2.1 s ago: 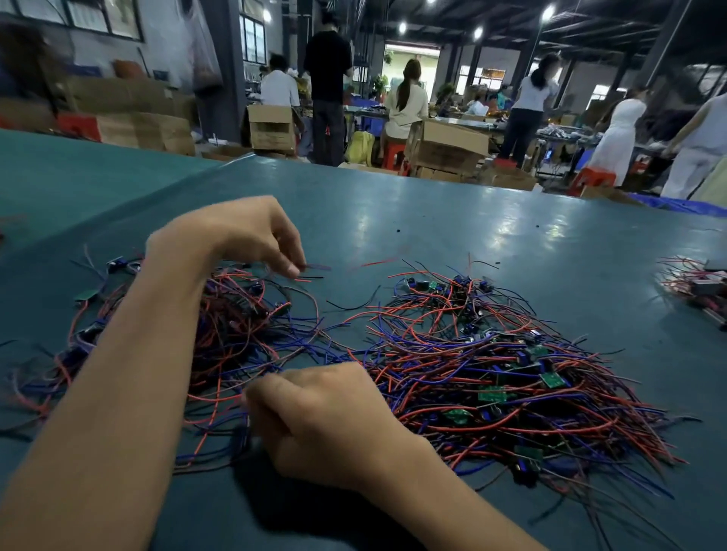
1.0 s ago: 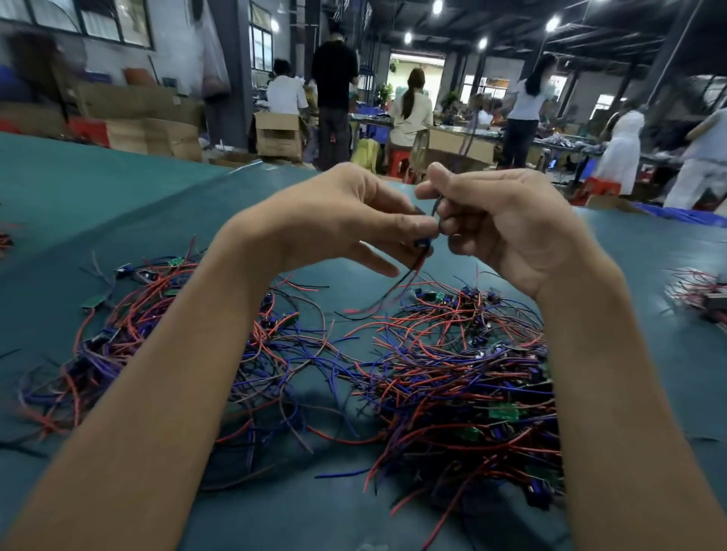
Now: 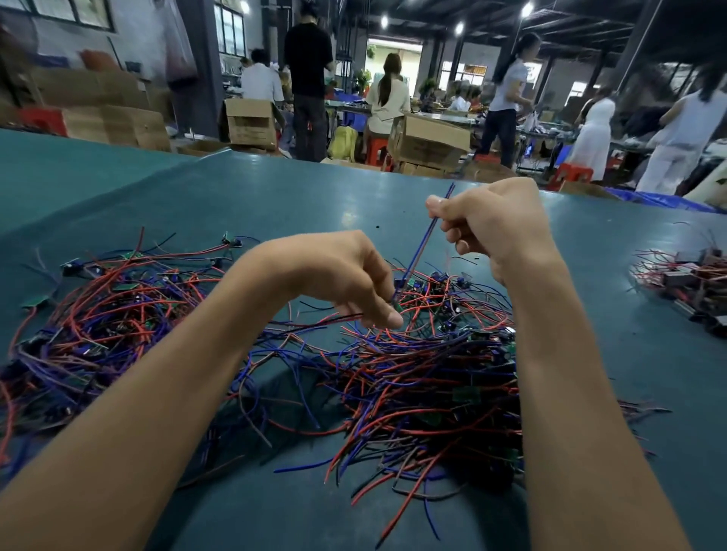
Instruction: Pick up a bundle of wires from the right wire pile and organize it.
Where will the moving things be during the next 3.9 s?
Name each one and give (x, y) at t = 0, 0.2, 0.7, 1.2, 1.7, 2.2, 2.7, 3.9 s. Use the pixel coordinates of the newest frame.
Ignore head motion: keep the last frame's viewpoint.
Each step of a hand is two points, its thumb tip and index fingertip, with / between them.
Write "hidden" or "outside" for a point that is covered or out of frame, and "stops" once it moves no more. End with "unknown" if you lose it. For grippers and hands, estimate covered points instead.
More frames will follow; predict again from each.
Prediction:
small green circuit board with wires: (398, 289) (388, 297) (360, 262) (346, 223) (333, 224) (303, 199) (353, 219) (336, 240)
left hand: (406, 321)/(383, 316) (389, 331)/(369, 322) (380, 260)/(371, 266) (356, 212)/(354, 218) (346, 210)/(339, 219) (317, 186)/(304, 198) (348, 206)/(351, 212) (326, 182)/(328, 204)
right hand: (428, 204)/(435, 220) (434, 198)/(439, 214) (474, 139)/(464, 158) (357, 218)/(361, 246) (320, 240)/(322, 262) (316, 286)/(340, 309) (355, 237)/(361, 244) (365, 265)/(347, 222)

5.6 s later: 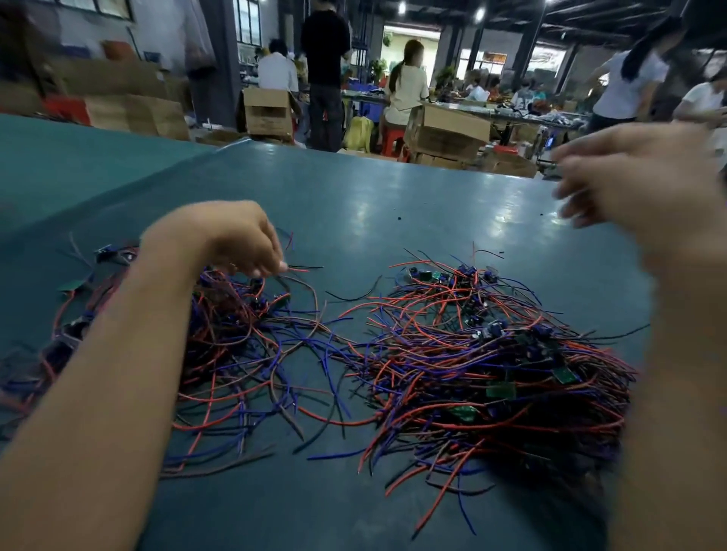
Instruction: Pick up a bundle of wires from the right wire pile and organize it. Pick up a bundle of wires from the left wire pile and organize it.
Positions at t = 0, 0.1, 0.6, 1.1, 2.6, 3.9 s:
small green circuit board with wires: hidden hidden hidden (297, 269) (356, 193) (363, 191)
left hand: (285, 274)/(275, 271) (278, 294)/(256, 283) (293, 312)/(281, 302) (311, 264)/(309, 262) (365, 154)/(358, 177) (376, 172)/(374, 189)
right hand: (565, 176)/(549, 167) (478, 221)/(454, 217) (316, 340)/(320, 323) (323, 284)/(317, 286) (359, 216)/(351, 220) (357, 200)/(360, 221)

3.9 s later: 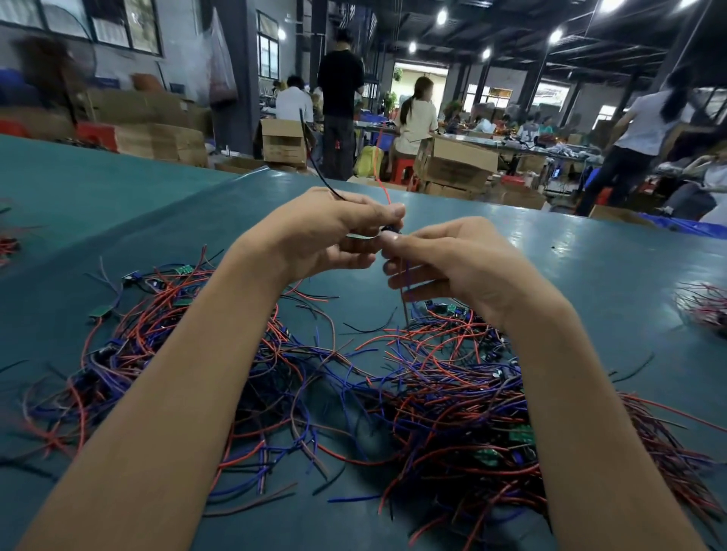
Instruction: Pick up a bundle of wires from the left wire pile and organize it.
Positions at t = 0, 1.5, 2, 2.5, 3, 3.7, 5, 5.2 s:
small green circuit board with wires: (390, 231) (390, 262) (378, 290) (411, 243) (410, 233) (382, 216) (344, 206) (355, 210)
left hand: (403, 213)/(399, 228) (393, 198)/(401, 219) (355, 187)/(359, 198) (375, 145)/(381, 208) (415, 214)/(416, 232) (385, 207)/(394, 218) (341, 201)/(319, 176) (353, 207)/(332, 181)
right hand: (384, 239)/(385, 259) (384, 236)/(372, 249) (364, 270)/(356, 281) (410, 216)/(392, 225) (421, 197)/(402, 206) (383, 232)/(376, 259) (375, 295)/(395, 323) (367, 315)/(400, 346)

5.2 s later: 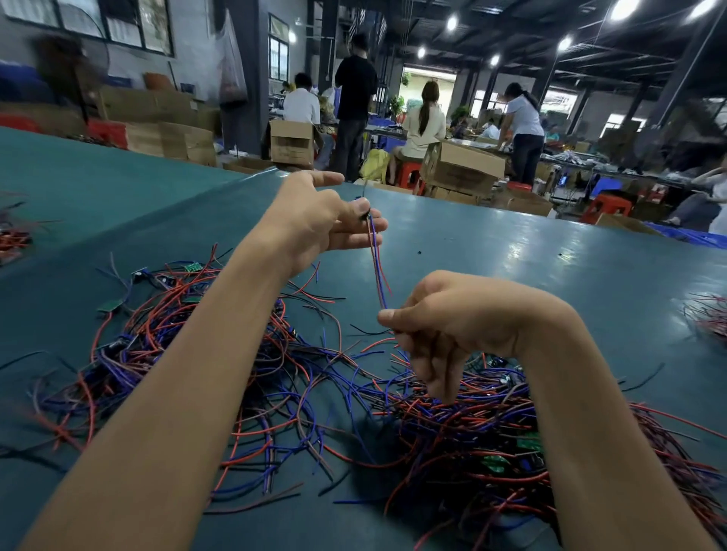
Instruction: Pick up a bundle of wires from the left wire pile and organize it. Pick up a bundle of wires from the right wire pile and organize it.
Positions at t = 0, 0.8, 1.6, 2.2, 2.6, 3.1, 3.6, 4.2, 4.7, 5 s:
small green circuit board with wires: (365, 211) (405, 241) (426, 236) (544, 391) (544, 404) (544, 404) (544, 404) hidden hidden hidden
small green circuit board with wires: hidden hidden hidden hidden hidden hidden hidden (357, 218) (366, 199) (378, 213)
left hand: (362, 208)/(342, 182) (391, 242)/(403, 212) (409, 259)/(421, 227) (528, 393)/(523, 400) (466, 317)/(458, 318) (294, 314)/(285, 300) (296, 330)/(291, 320) (358, 223)/(362, 216) (363, 193)/(370, 197) (372, 209)/(382, 213)
right hand: (375, 316)/(407, 348) (436, 221)/(411, 231) (449, 219)/(432, 216) (616, 332)/(629, 342) (635, 212)/(661, 231) (349, 362)/(371, 361) (346, 337)/(349, 337) (404, 282)/(391, 285) (417, 286)/(410, 280) (409, 250)/(400, 231)

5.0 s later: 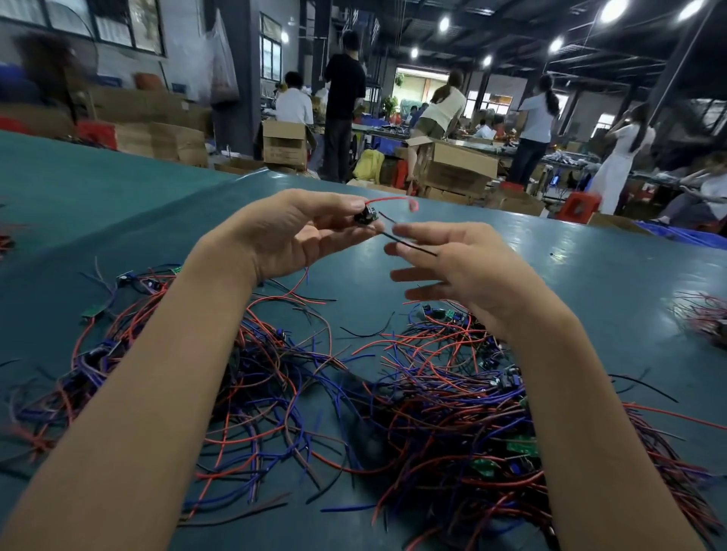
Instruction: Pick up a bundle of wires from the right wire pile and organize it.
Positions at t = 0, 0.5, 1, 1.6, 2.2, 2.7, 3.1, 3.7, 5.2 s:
small green circuit board with wires: (365, 216) (446, 244) (509, 327) hidden hidden hidden hidden hidden hidden
small green circuit board with wires: hidden hidden (275, 336) (290, 314) (316, 280) (375, 206) (406, 214) hidden hidden
left hand: (359, 212)/(369, 215) (421, 226)/(421, 240) (276, 326)/(277, 308) (298, 311)/(315, 297) (314, 277)/(320, 277) (375, 207)/(378, 199) (401, 211)/(400, 207) (266, 334)/(272, 327) (357, 165)/(357, 162)
right hand: (397, 253)/(388, 233) (454, 236)/(456, 235) (529, 313)/(509, 303) (486, 279)/(461, 277) (474, 282)/(449, 287) (429, 253)/(419, 238) (409, 233)/(398, 245) (507, 282)/(516, 292) (466, 187)/(459, 195)

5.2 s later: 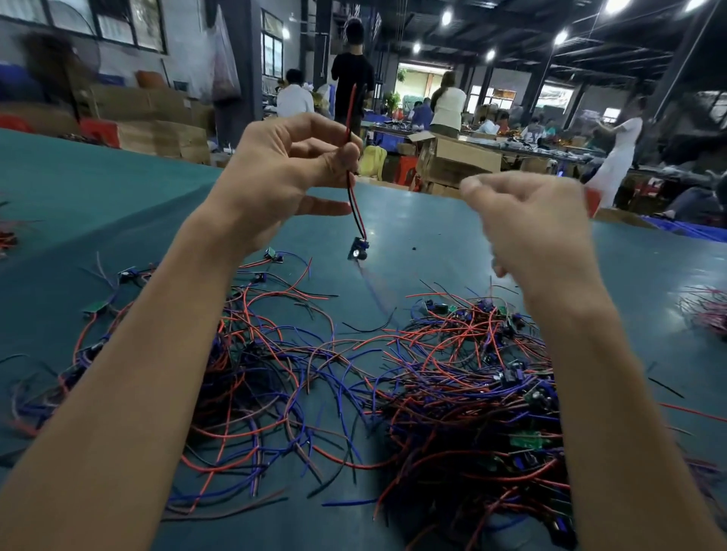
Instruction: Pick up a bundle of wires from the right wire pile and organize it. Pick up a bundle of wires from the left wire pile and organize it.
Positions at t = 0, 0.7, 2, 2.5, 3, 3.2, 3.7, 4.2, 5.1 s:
small green circuit board with wires: (359, 249) (380, 261) (394, 229) (406, 202) (395, 203) (390, 199) (366, 192) (271, 185) (398, 236)
left hand: (357, 154)/(357, 152) (396, 220)/(389, 241) (362, 146)/(372, 234) (416, 175)/(412, 210) (400, 178)/(399, 217) (393, 178)/(400, 208) (374, 210)/(375, 195) (283, 196)/(282, 186) (386, 242)/(388, 218)
right hand: (468, 176)/(461, 185) (366, 248)/(358, 261) (401, 200)/(368, 211) (426, 184)/(385, 220) (376, 215)/(351, 230) (382, 214)/(372, 243) (365, 227)/(364, 264) (240, 329)/(284, 378) (409, 236)/(398, 233)

